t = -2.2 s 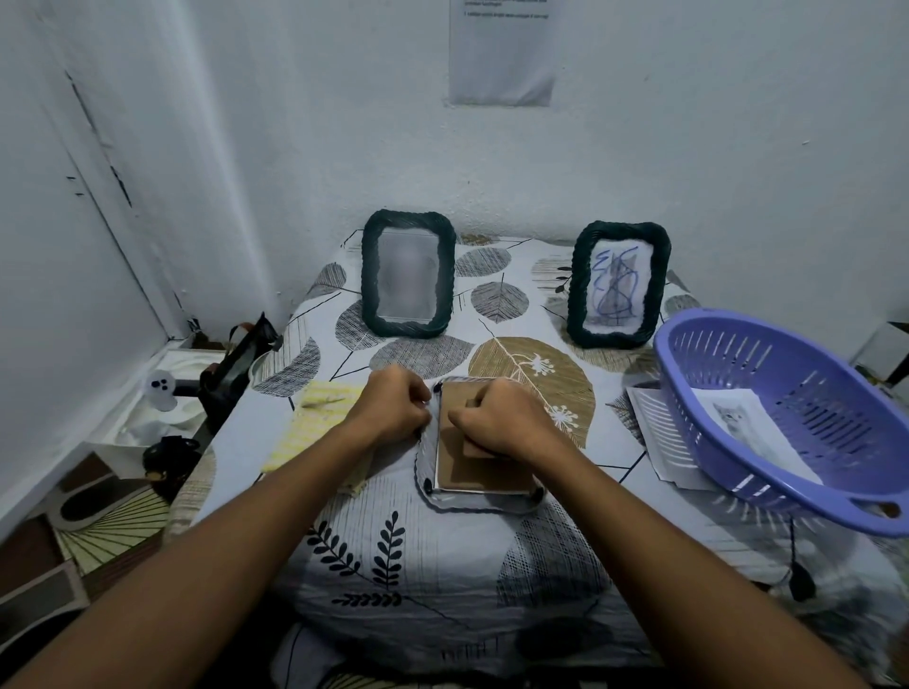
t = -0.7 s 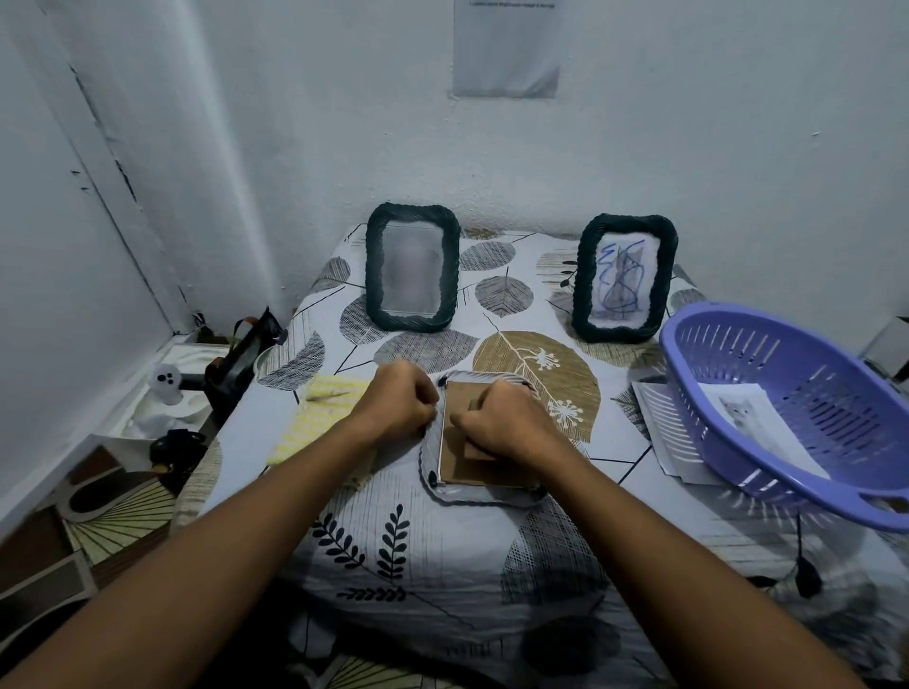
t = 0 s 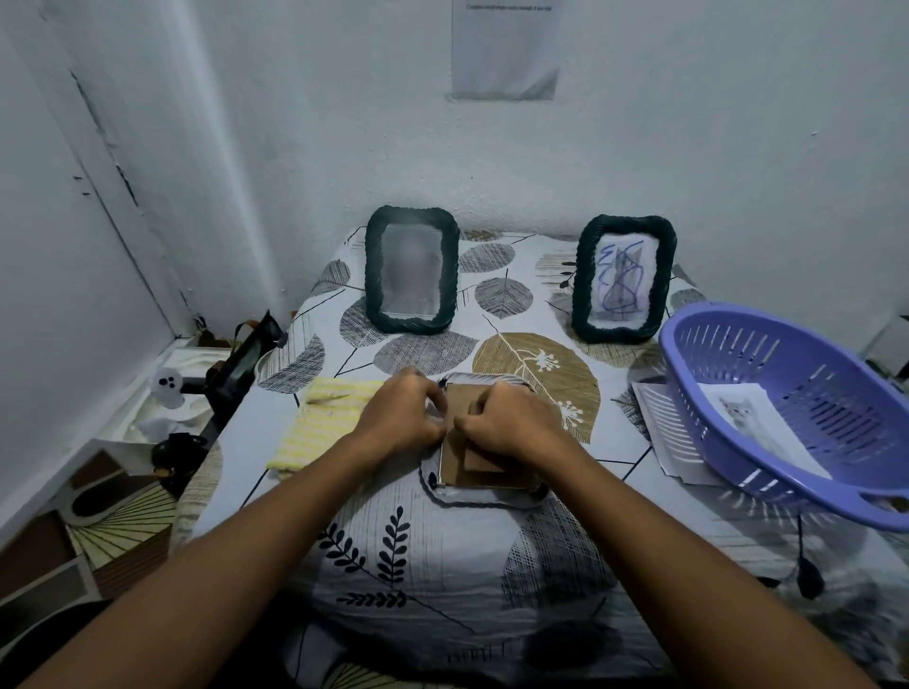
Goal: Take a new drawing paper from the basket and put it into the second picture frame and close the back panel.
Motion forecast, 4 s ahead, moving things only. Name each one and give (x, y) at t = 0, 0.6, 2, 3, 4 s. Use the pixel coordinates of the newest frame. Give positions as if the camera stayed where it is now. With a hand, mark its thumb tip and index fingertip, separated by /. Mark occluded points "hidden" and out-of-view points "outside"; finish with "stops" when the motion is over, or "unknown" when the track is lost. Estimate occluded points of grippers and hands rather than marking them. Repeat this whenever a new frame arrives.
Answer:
left hand: (439, 422)/(446, 415) (462, 443)/(464, 421) (460, 449)/(461, 423) (459, 470)/(465, 419) (459, 473)/(466, 417)
right hand: (458, 412)/(481, 422) (519, 437)/(505, 424) (524, 430)/(506, 424) (517, 456)/(505, 411) (517, 487)/(501, 409)

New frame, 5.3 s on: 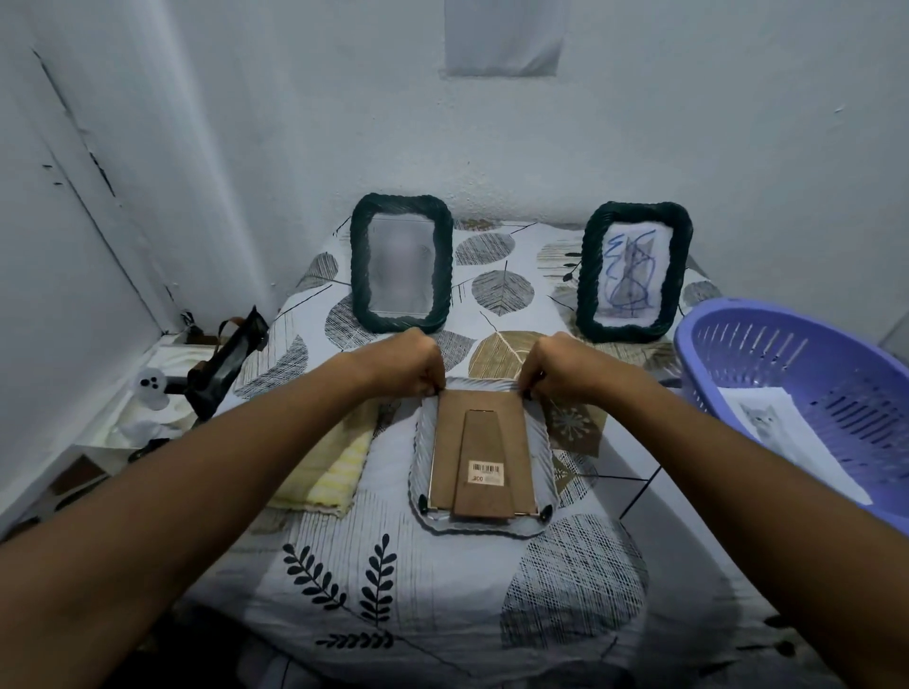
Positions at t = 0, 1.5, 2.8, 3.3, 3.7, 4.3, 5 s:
left hand: (429, 388)/(443, 385) (438, 392)/(453, 387) (440, 396)/(448, 389) (459, 408)/(451, 390) (471, 402)/(507, 389) (471, 401)/(499, 392) (461, 440)/(444, 423)

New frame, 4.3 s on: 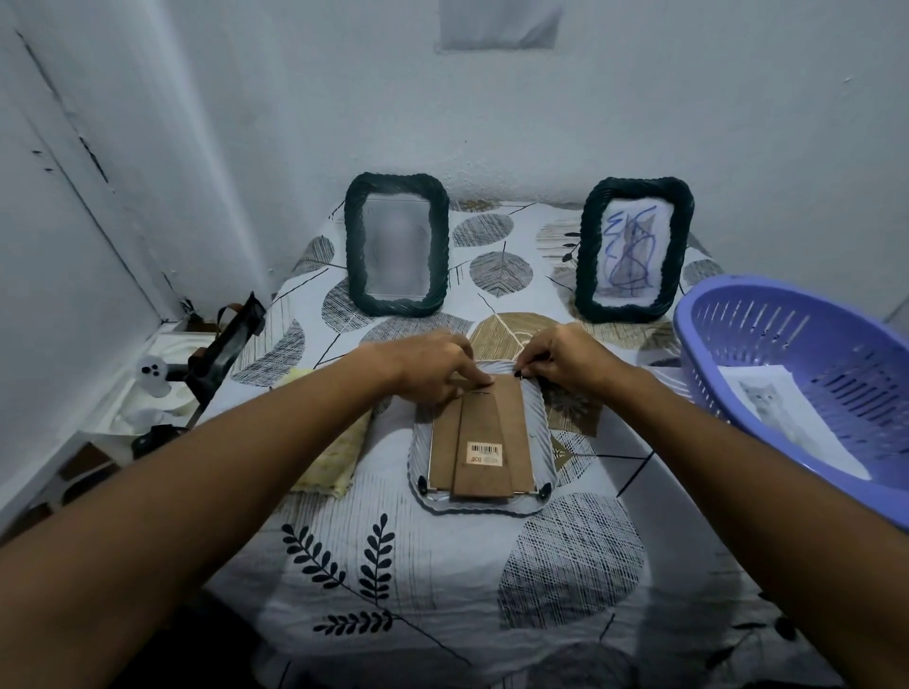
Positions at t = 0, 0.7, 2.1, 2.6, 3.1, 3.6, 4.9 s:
left hand: (468, 382)/(497, 373) (458, 421)/(441, 404) (458, 492)/(469, 429) (425, 479)/(457, 424) (420, 484)/(419, 474) (436, 485)/(430, 476) (447, 488)/(441, 470)
right hand: (524, 372)/(516, 366) (541, 365)/(532, 369) (538, 490)/(550, 490) (533, 467)/(553, 472) (531, 486)/(549, 485) (529, 493)/(545, 490) (540, 486)/(532, 485)

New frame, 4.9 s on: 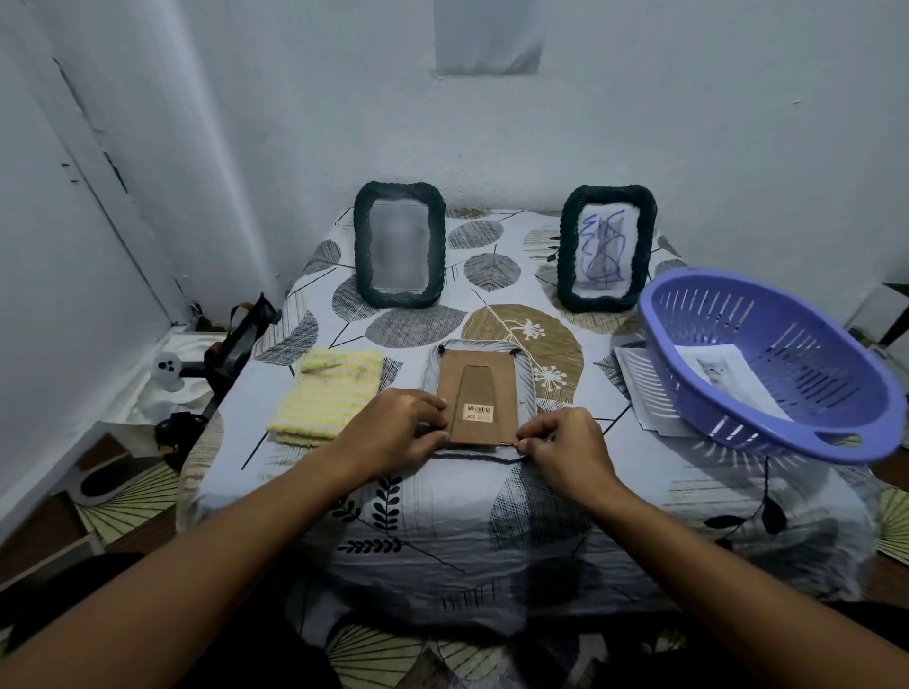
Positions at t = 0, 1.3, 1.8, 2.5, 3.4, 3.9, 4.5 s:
gray rope-edged picture frame: (479, 401) (479, 401) (479, 401) (479, 401) (479, 401) (484, 351) (528, 373)
brown cardboard back panel: (477, 398) (477, 398) (477, 398) (477, 398) (477, 398) (480, 350) (520, 372)
left hand: (445, 441)/(440, 431) (448, 439)/(445, 424) (435, 367)/(442, 361) (441, 355)/(447, 347) (425, 355)/(425, 346) (435, 370)/(435, 357) (490, 396)/(496, 388)
right hand: (524, 441)/(517, 441) (521, 439)/(511, 443) (530, 386)/(519, 387) (516, 353)/(507, 350) (541, 361)/(545, 375) (554, 315)/(535, 327) (570, 286)/(525, 317)

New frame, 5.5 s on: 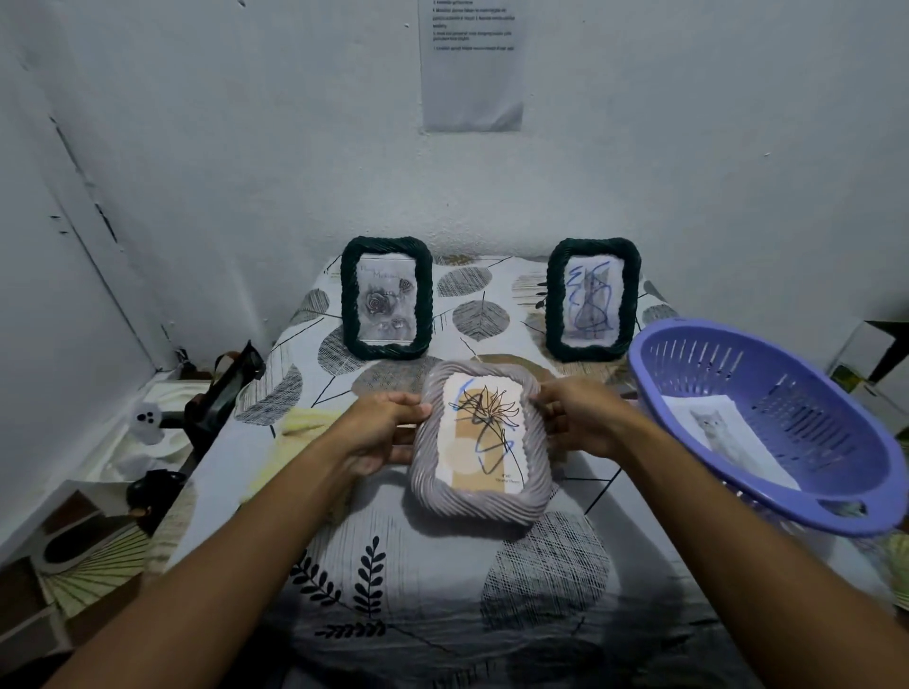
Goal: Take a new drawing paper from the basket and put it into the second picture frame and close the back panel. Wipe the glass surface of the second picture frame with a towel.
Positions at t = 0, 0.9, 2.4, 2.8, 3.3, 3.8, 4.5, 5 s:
gray rope-edged picture frame: (483, 440) (482, 462) (476, 466) stops
yellow striped towel: (295, 448) (295, 448) (469, 378) (485, 410) (487, 408) (495, 416) (486, 413) (488, 410)
left hand: (432, 414)/(434, 409) (423, 429)/(419, 432) (455, 461)/(446, 406) (460, 465)/(448, 409) (459, 481)/(446, 409) (459, 479)/(444, 408) (452, 472)/(443, 409) (449, 481)/(444, 407)
right hand: (533, 401)/(527, 409) (523, 408)/(528, 413) (498, 392)/(486, 367) (469, 440)/(455, 413) (472, 429)/(470, 419) (493, 443)/(489, 430) (475, 442)/(471, 413) (471, 430)/(461, 407)

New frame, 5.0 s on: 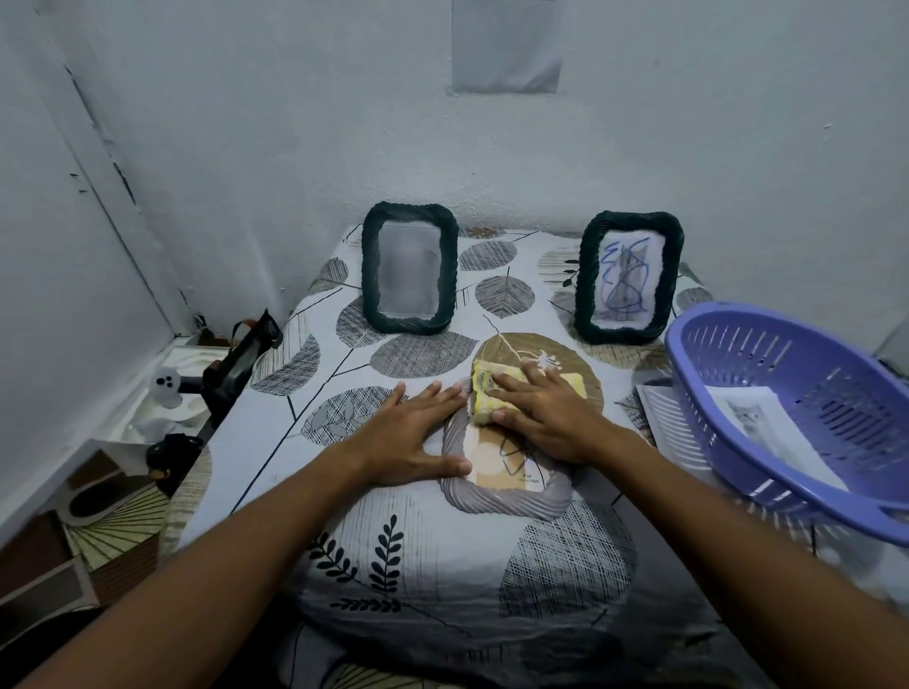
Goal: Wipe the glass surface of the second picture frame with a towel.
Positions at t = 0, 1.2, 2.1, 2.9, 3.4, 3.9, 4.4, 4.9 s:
yellow striped towel: (520, 392) (521, 418) (543, 454) (538, 426) (514, 443) (524, 383) (348, 426) (348, 441)
left hand: (472, 463)/(466, 385) (471, 466)/(466, 388) (471, 466)/(464, 389) (470, 468)/(465, 389) (472, 472)/(462, 387) (475, 390)/(469, 363) (338, 412)/(324, 413) (346, 394)/(330, 373)
right hand: (494, 411)/(484, 386) (502, 443)/(485, 415) (545, 472)/(533, 461) (525, 444)/(518, 424) (500, 461)/(489, 448) (546, 325)/(519, 342) (383, 401)/(392, 407) (424, 387)/(425, 399)

